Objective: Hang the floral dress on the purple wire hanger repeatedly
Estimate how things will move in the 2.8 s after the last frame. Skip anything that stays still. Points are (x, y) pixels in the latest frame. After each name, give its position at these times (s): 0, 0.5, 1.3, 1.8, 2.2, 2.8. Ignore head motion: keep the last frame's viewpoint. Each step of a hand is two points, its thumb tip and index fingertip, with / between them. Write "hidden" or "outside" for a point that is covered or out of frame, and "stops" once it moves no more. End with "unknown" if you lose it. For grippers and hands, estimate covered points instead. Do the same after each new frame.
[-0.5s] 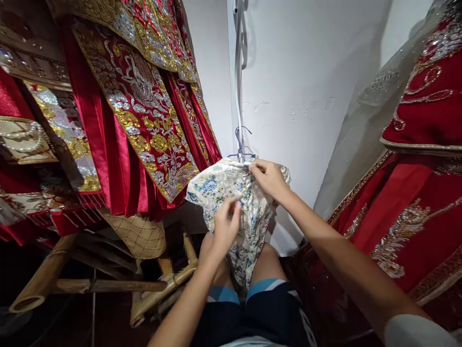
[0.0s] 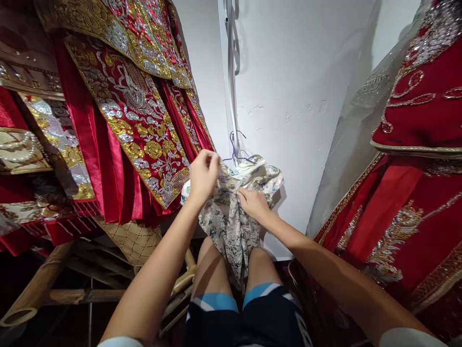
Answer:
white and blue floral dress: (234, 212) (243, 214) (243, 258) (249, 238) (231, 231) (233, 219)
left hand: (214, 158)/(216, 161) (212, 205)/(209, 212) (257, 219)/(262, 217) (232, 243)/(219, 247) (201, 210)/(198, 217) (200, 177)/(207, 175)
right hand: (240, 194)/(239, 198) (250, 210)/(253, 219) (244, 206)/(238, 211) (257, 198)/(252, 196) (251, 186)/(245, 185) (258, 193)/(261, 199)

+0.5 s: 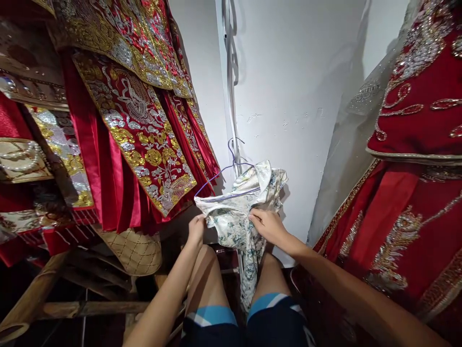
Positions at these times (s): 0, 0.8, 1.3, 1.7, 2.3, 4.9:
white and blue floral dress: (243, 220) (245, 266) (251, 245) (232, 237) (234, 225) (238, 221)
purple wire hanger: (235, 173) (235, 173) (235, 173) (235, 173) (235, 173) (250, 170)
left hand: (212, 211)/(210, 219) (258, 225)/(262, 223) (233, 250)/(220, 254) (201, 216)/(198, 223) (200, 183)/(207, 181) (214, 200)/(228, 197)
right hand: (251, 216)/(254, 225) (245, 212)/(238, 217) (257, 203)/(253, 202) (251, 191)/(246, 190) (259, 199)/(261, 204) (275, 191)/(278, 183)

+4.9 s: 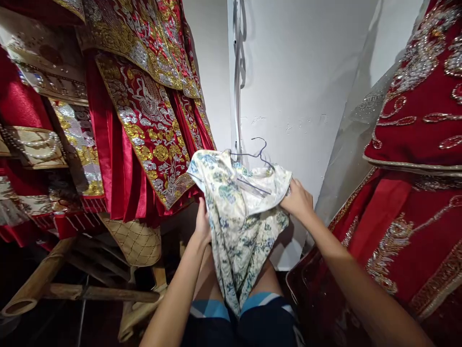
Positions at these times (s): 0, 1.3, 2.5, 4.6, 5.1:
white and blue floral dress: (237, 220) (238, 223) (237, 220) (251, 268) (256, 261)
purple wire hanger: (250, 171) (233, 180) stops
left hand: (215, 197)/(229, 196) (249, 256)/(238, 237) (243, 251)/(246, 254) (255, 237)/(258, 242) (241, 224)/(247, 222)

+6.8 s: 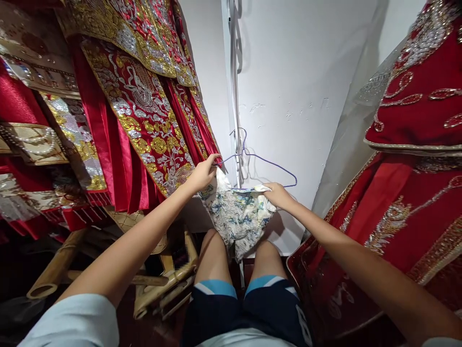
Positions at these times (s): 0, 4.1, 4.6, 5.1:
left hand: (214, 171)/(221, 163) (220, 229)/(227, 231) (212, 227)/(205, 223) (247, 233)/(250, 232)
right hand: (266, 194)/(262, 195) (243, 220)/(249, 224) (252, 223)/(254, 233) (244, 228)/(245, 237)

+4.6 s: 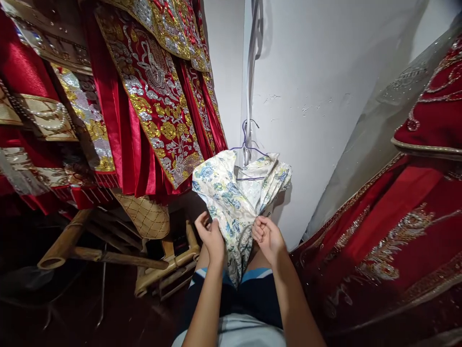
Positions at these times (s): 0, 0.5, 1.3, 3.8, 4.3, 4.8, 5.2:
white and blue floral dress: (238, 204) (243, 200) (251, 203) (255, 253) (236, 212) (242, 205) (243, 205)
left hand: (216, 218)/(209, 213) (252, 227)/(254, 226) (246, 200)/(246, 193) unknown
right hand: (258, 218)/(259, 228) (249, 222)/(249, 231) (251, 166)/(250, 174) (256, 239)/(254, 237) (260, 175)/(256, 173) (268, 178)/(276, 184) (287, 181)/(291, 158)

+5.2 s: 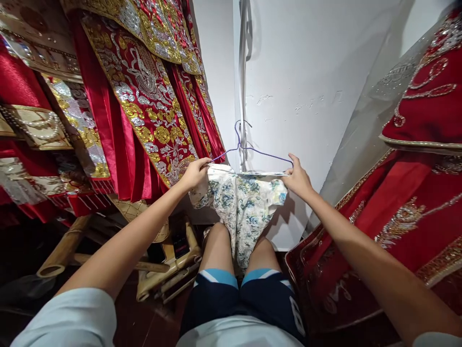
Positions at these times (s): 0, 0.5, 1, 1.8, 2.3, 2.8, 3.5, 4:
white and blue floral dress: (240, 205) (248, 203) (246, 210) (190, 238) (234, 200) (234, 202) (234, 203) (239, 204)
purple wire hanger: (244, 160) (240, 151) (239, 152) (184, 187) (251, 150) (245, 163) stops
left hand: (208, 168)/(215, 164) (207, 149)/(207, 151) (210, 161)/(203, 169) (196, 140)/(210, 162) (211, 167)/(225, 177) (226, 214)/(221, 206) (234, 229)/(224, 217) (237, 231)/(229, 219)
right hand: (282, 179)/(286, 157) (273, 157)/(269, 164) (289, 164)/(278, 163) (237, 209)/(231, 171) (277, 176)/(283, 165) (269, 186)/(272, 168) (245, 224)/(246, 227) (249, 227)/(249, 229)

